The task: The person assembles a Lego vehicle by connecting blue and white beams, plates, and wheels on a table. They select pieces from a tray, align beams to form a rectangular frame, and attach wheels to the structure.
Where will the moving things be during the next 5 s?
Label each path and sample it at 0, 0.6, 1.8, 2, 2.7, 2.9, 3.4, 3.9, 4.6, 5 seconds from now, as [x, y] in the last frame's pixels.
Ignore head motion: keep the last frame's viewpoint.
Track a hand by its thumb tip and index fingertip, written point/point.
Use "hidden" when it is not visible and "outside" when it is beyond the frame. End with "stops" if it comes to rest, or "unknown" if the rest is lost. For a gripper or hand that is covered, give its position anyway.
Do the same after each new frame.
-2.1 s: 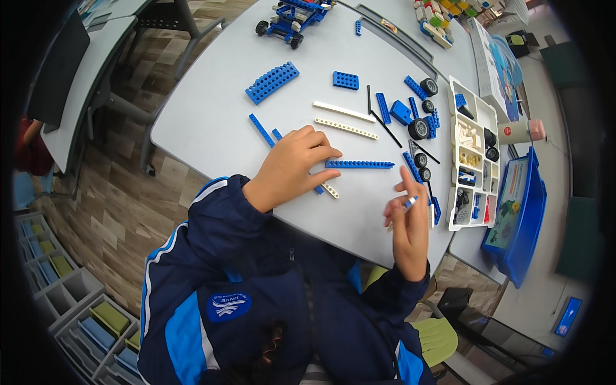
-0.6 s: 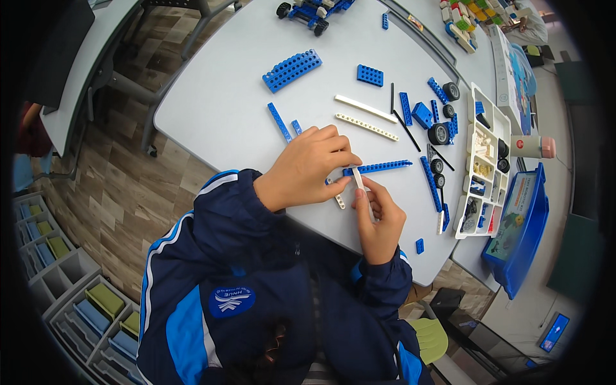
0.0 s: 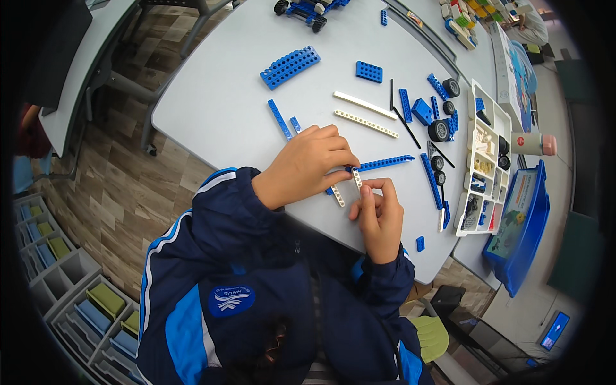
long blue studded beam: [379, 164] [379, 161] [392, 146] [391, 164] [373, 193] [375, 196] [376, 199] [367, 209] [367, 157] [348, 167]
long white beam with holes: [360, 188] [365, 204] [364, 173] [374, 200] [376, 232] [376, 232] [368, 232] [364, 232] [396, 195] [397, 193]
small blue connector pin: hidden hidden [422, 156] [423, 156] [416, 171] [417, 171] [409, 172] hidden hidden hidden
left hand: [347, 178]/[353, 165] [348, 178]/[355, 167] [384, 127]/[380, 111] [387, 165]/[387, 161] [398, 178]/[400, 175] [400, 185]/[400, 186] [398, 193]/[398, 193] [397, 206]/[383, 205] [373, 146]/[370, 125] [343, 147]/[336, 117]
right hand: [362, 188]/[362, 189] [372, 188]/[374, 191] [419, 163]/[423, 159] [422, 167]/[427, 161] [422, 172]/[424, 164] [409, 175]/[415, 167] [404, 175]/[413, 171] [400, 189]/[413, 179] [383, 198]/[385, 186] [390, 196]/[384, 189]

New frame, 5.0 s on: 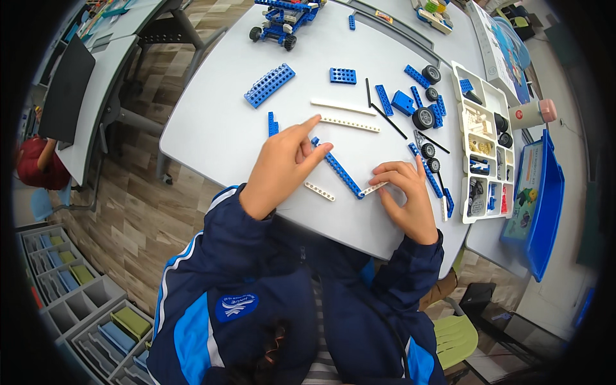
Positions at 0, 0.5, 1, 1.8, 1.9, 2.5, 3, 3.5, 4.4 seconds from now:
long blue studded beam: [338, 168] [338, 169] [339, 169] [345, 173] [345, 173] [351, 171] [340, 170] [340, 178] [340, 178]
long white beam with holes: [347, 123] [347, 123] [350, 134] [342, 136] [342, 136] [350, 131] [349, 123] [353, 127] [353, 127]
long blue studded beam: [427, 172] [427, 172] [427, 172] [427, 172] [427, 172] [427, 172] [427, 172] [420, 163] [405, 165]
thin blue beam: [271, 127] [276, 148] [287, 126] stops
thin blue beam: [276, 129] [280, 148] [296, 120] stops
left hand: [327, 149]/[318, 123] [286, 176]/[279, 152] [319, 149]/[320, 133] [321, 149]/[321, 139] [322, 149]/[321, 139] [325, 149]/[323, 143] [316, 147]/[314, 135] [310, 188]/[313, 170] [334, 138]/[339, 127]
right hand: [384, 191]/[377, 185] [374, 152]/[370, 135] [370, 141]/[361, 132] [371, 142]/[352, 133] [371, 143]/[350, 135] [389, 172]/[392, 167] [368, 202]/[372, 196] [422, 186]/[427, 179] [487, 169]/[490, 168]

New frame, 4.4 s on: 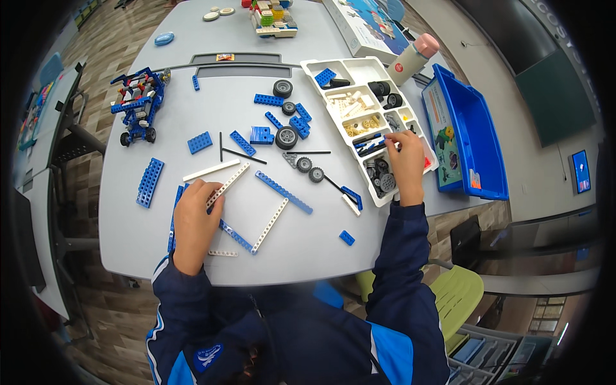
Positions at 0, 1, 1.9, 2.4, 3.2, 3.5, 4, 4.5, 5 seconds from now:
small blue connector pin: hidden hidden hidden [391, 127] [287, 168] [280, 174] [265, 163] hidden hidden
left hand: [219, 199]/[218, 188] [223, 197]/[220, 187] [265, 178]/[270, 171] [262, 176]/[266, 172] [260, 172]/[263, 176] [262, 169]/[269, 167] [262, 165]/[268, 160] [255, 164]/[265, 141] [253, 169]/[262, 158]
right hand: [386, 139]/[388, 136] [383, 139]/[383, 135] [382, 139]/[384, 137] [389, 131]/[390, 129] [292, 171]/[288, 164] [285, 177]/[284, 172] [273, 164]/[269, 161] [266, 164]/[263, 160] [388, 133]/[392, 129]

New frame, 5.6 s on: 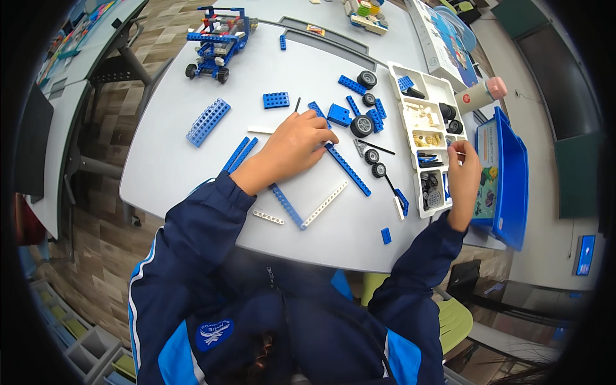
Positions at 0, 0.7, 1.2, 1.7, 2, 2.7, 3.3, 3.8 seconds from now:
long blue studded beam: [286, 204] [286, 204] [286, 204] [266, 210] [304, 225] [325, 226] [324, 226] [319, 231]
long white beam with holes: [325, 203] [325, 203] [325, 203] [306, 209] [327, 213] [361, 207] [362, 205] [355, 213]
long white beam with holes: hidden hidden hidden [286, 147] [293, 174] [303, 182] [301, 183] [297, 186]
long blue studded beam: [348, 170] [350, 173] [344, 166] [336, 164] [336, 164] [336, 164] [337, 164] [333, 170]
short white beam with holes: [269, 217] [269, 217] [269, 217] [265, 221] [248, 235] stops
left hand: [319, 150]/[333, 142] [328, 155]/[334, 151] [322, 149]/[334, 138] [282, 152]/[289, 139] [299, 167]/[296, 162] [311, 170]/[303, 173] [311, 172]/[301, 177] [307, 173]/[296, 180]
right hand: [447, 150]/[448, 151] [375, 192]/[374, 187] [371, 190]/[370, 185] [329, 201]/[334, 182] [322, 215]/[326, 181] [358, 198]/[373, 184] [359, 194]/[376, 184] [352, 202]/[371, 193]

